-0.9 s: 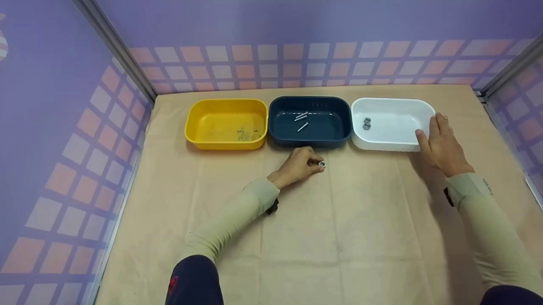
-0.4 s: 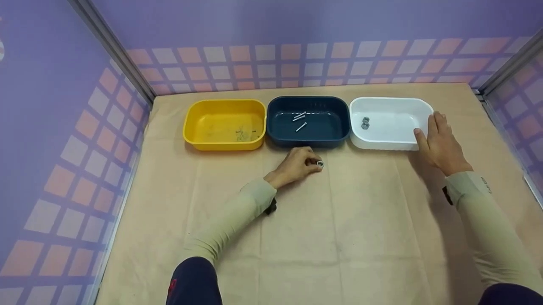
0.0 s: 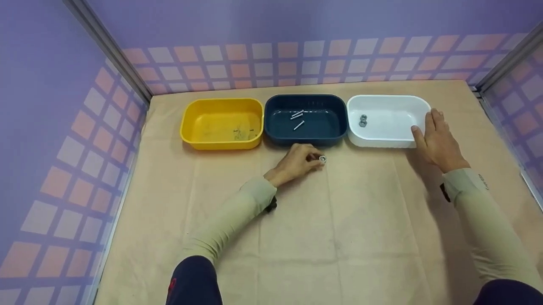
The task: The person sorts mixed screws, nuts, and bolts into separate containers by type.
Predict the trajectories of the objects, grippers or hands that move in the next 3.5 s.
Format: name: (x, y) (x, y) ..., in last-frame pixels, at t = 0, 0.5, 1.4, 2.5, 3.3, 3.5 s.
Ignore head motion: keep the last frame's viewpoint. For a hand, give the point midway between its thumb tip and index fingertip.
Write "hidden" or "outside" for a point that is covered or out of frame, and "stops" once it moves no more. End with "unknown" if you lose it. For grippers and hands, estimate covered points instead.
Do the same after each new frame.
silver hex nut: (322, 159) (336, 151) (360, 132) (382, 116) (383, 105) (373, 131)
left hand: (321, 158) (336, 150) (360, 131) (382, 116) (383, 104) (380, 104)

